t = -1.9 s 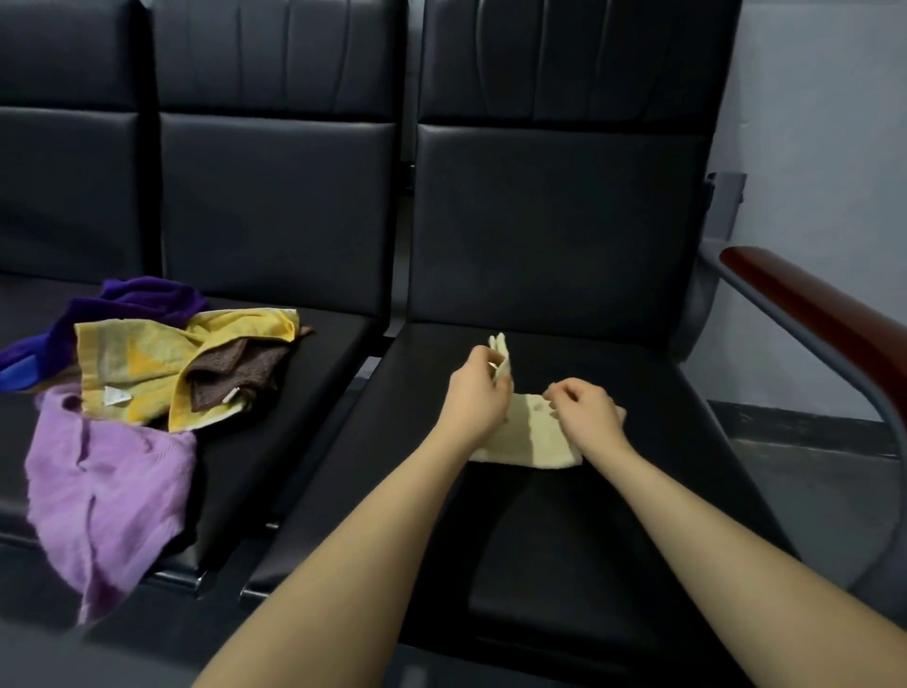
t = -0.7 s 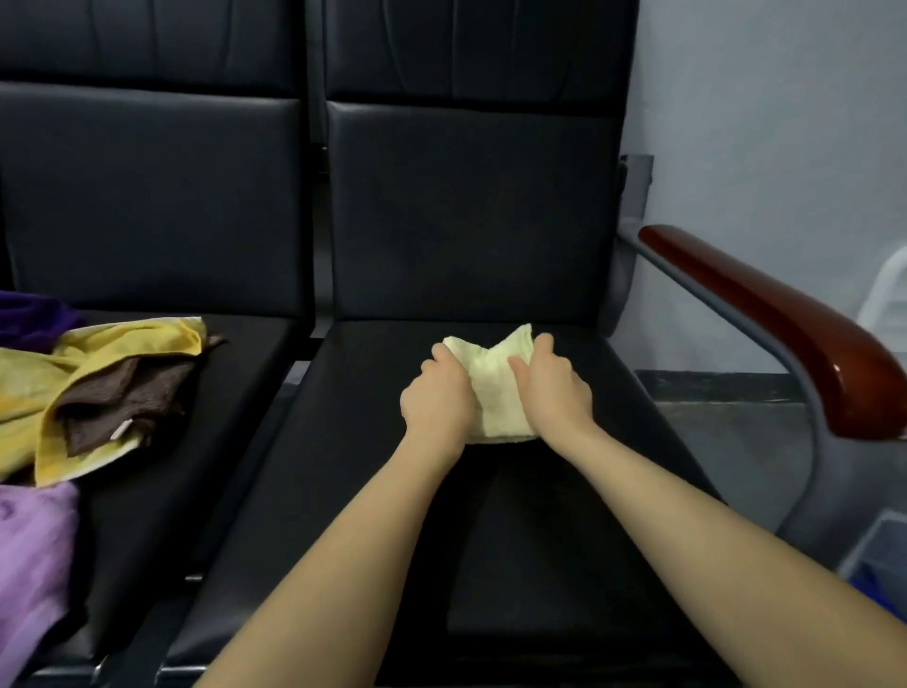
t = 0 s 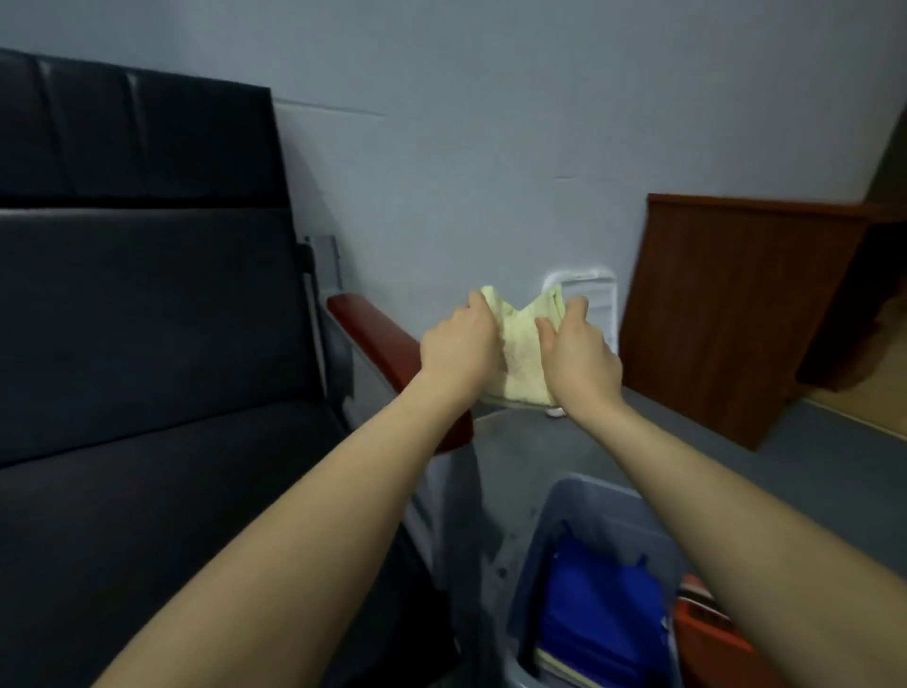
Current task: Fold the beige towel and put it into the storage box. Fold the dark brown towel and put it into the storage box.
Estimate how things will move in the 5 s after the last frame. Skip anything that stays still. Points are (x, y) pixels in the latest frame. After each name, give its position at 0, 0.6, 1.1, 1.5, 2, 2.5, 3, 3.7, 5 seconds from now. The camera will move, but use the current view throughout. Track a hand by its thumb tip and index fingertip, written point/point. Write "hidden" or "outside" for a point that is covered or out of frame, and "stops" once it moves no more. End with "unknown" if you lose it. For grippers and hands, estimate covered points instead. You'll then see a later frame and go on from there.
beige towel: (520, 352) (642, 553) (620, 595) (625, 593) (609, 587) (609, 587) hidden hidden hidden
left hand: (477, 324)/(473, 315) (599, 543)/(590, 521) (576, 597)/(580, 576) (598, 582)/(597, 566) (600, 386)/(595, 383) (297, 316)/(297, 322) outside outside outside
right hand: (544, 314)/(566, 315) (659, 534)/(665, 536) (642, 617)/(632, 589) (634, 591)/(636, 577) (639, 409)/(626, 404) (369, 326)/(357, 324) outside outside (51, 424)/(49, 403)

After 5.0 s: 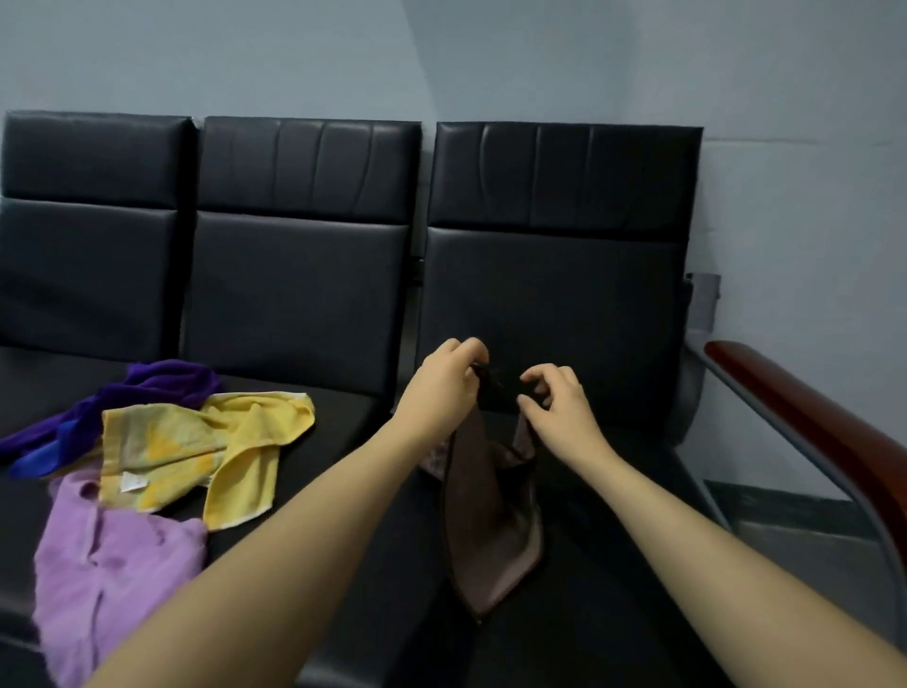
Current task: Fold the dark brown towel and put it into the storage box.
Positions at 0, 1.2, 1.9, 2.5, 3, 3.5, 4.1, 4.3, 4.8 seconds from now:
dark brown towel: (489, 504) (544, 435) (553, 417) (557, 419) (565, 397) (553, 472) (540, 502) (528, 506) (534, 509)
left hand: (466, 366)/(484, 354) (542, 371)/(532, 346) (483, 327)/(487, 329) (460, 327)/(476, 320) (478, 328)/(482, 321) (475, 406)/(464, 407) (467, 429)/(454, 433) (471, 463)/(441, 451) (462, 489)/(436, 487)
right hand: (517, 394)/(517, 378) (674, 345)/(650, 339) (712, 341)/(702, 345) (699, 336)/(680, 338) (719, 356)/(698, 347) (670, 424)/(657, 427) (640, 455)/(645, 451) (593, 470)/(593, 447) (538, 517)/(535, 484)

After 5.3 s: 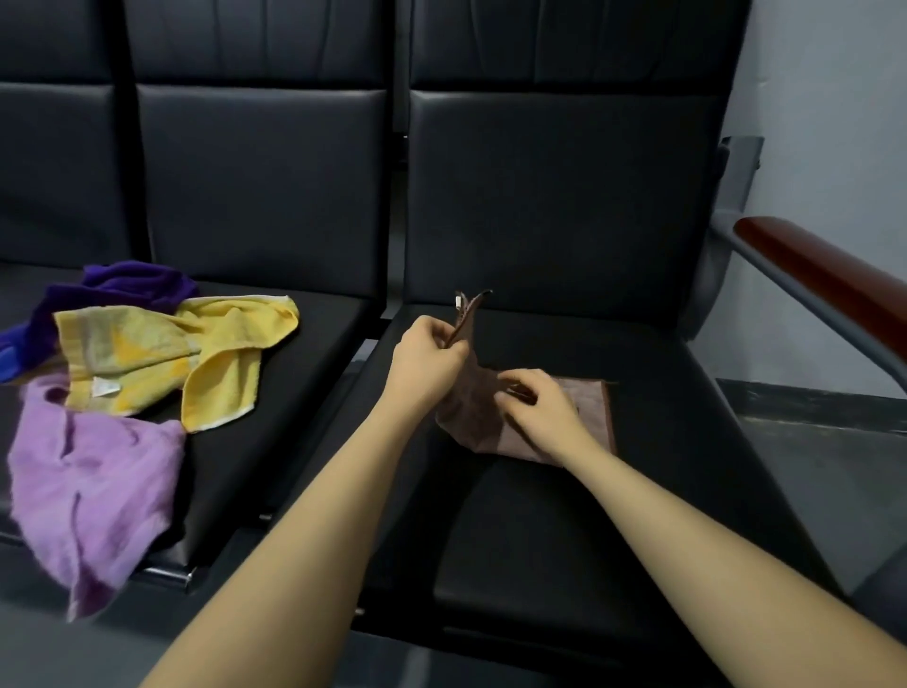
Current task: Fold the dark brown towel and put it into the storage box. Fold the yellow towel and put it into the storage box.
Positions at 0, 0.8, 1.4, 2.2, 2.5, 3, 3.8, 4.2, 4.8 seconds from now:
dark brown towel: (496, 411) (542, 408) (570, 416) (561, 408) (631, 354) outside outside outside outside
left hand: (464, 339)/(457, 331) (525, 418)/(510, 385) (541, 406)/(515, 379) (532, 382)/(502, 375) (593, 330)/(554, 326) outside outside outside outside
right hand: (496, 390)/(495, 375) (545, 403)/(582, 399) (601, 418)/(618, 395) (582, 389)/(610, 395) (660, 323)/(684, 333) outside outside outside outside

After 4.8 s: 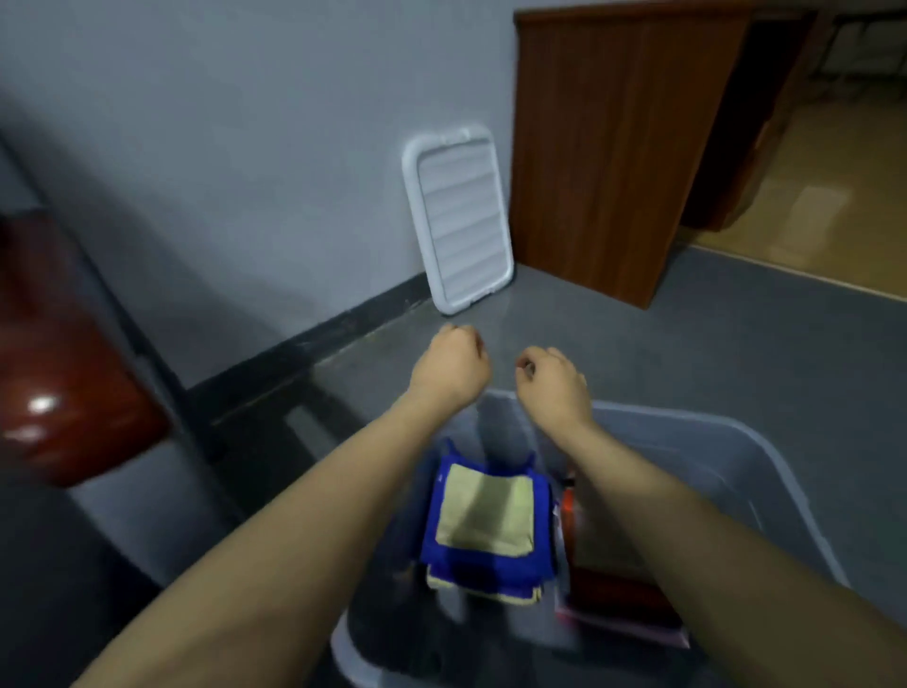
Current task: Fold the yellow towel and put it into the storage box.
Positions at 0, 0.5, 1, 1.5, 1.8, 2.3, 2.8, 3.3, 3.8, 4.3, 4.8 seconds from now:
left hand: (468, 342)/(468, 350) outside unknown
right hand: (520, 363)/(517, 361) (67, 225)/(88, 249) unknown

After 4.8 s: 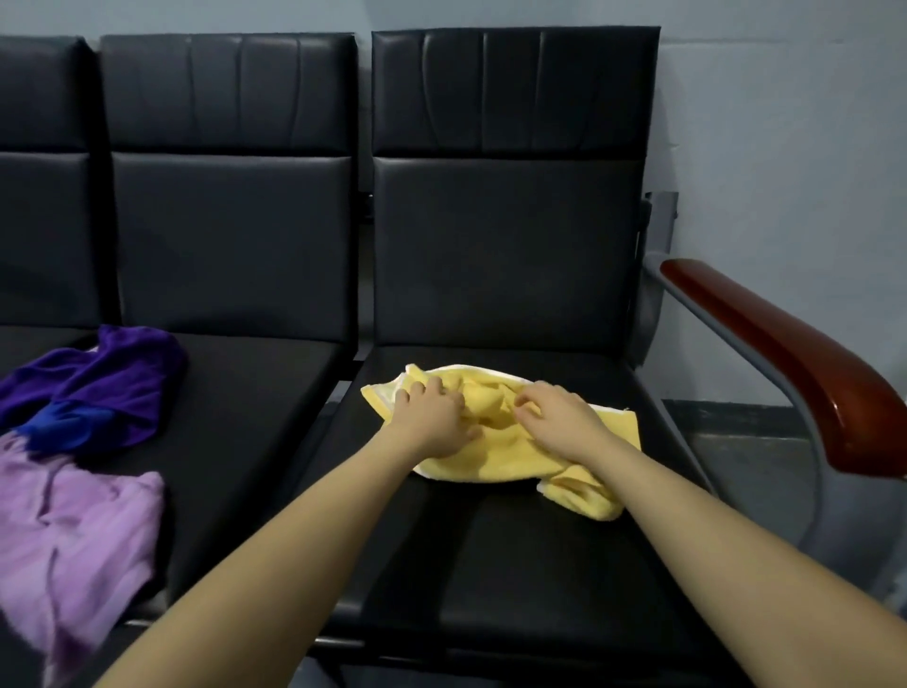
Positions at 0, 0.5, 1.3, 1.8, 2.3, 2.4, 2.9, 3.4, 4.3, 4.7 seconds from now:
yellow towel: (499, 433) (491, 460) (483, 457) (468, 345) (490, 356) (490, 383) (490, 461) (473, 456) (491, 302) (494, 317)
left hand: (477, 422)/(459, 393) (418, 404)/(421, 361) (415, 384)/(414, 369) (384, 224)/(398, 214) (397, 222)/(421, 202) (405, 260)/(430, 249) (395, 368)/(404, 345) (379, 346)/(390, 342) (323, 145)/(347, 102) (341, 125)/(344, 115)
right hand: (510, 403)/(511, 403) (506, 408)/(514, 416) (531, 379)/(546, 394) (594, 220)/(592, 257) (626, 246)/(601, 216) (600, 277)/(567, 276) (546, 410)/(574, 399) (553, 380)/(570, 350) (677, 128)/(673, 137) (675, 155)/(675, 130)

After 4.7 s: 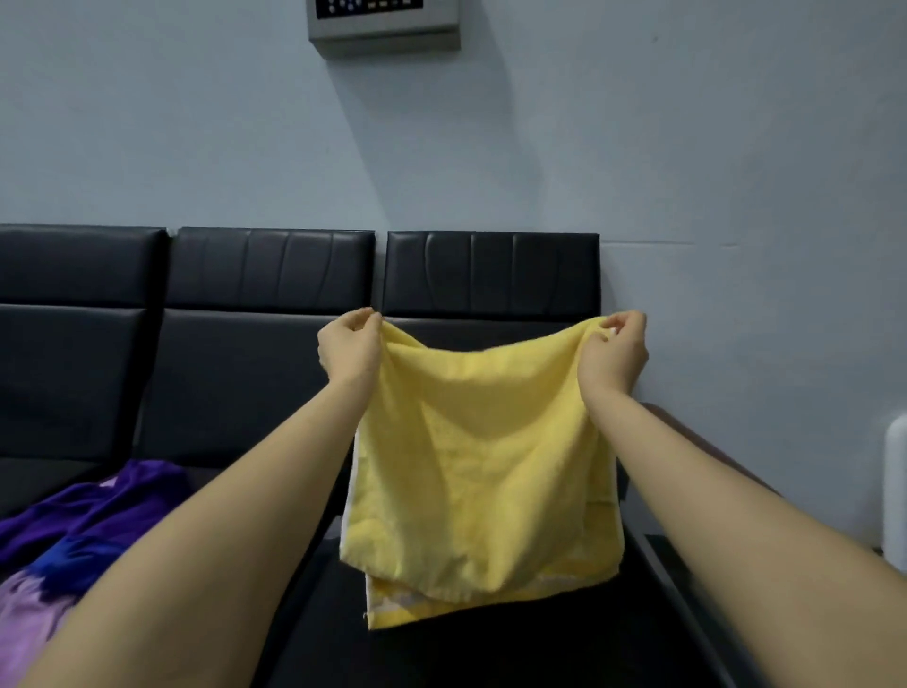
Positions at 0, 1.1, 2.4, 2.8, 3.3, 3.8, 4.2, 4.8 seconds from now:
yellow towel: (482, 465) (497, 475) (486, 484) (494, 490) (491, 494) (490, 483) (489, 403) (488, 524)
left hand: (371, 318)/(373, 309) (356, 361)/(371, 367) (389, 365)/(388, 369) (383, 381)/(398, 394) (381, 385)/(394, 392) (389, 392)/(404, 380) (389, 370)/(403, 340) (393, 461)/(386, 473)
right hand: (607, 342)/(604, 327) (625, 349)/(626, 331) (601, 365)/(595, 353) (618, 382)/(601, 396) (621, 383)/(610, 387) (604, 382)/(587, 378) (602, 368)/(581, 350) (587, 466)/(577, 485)

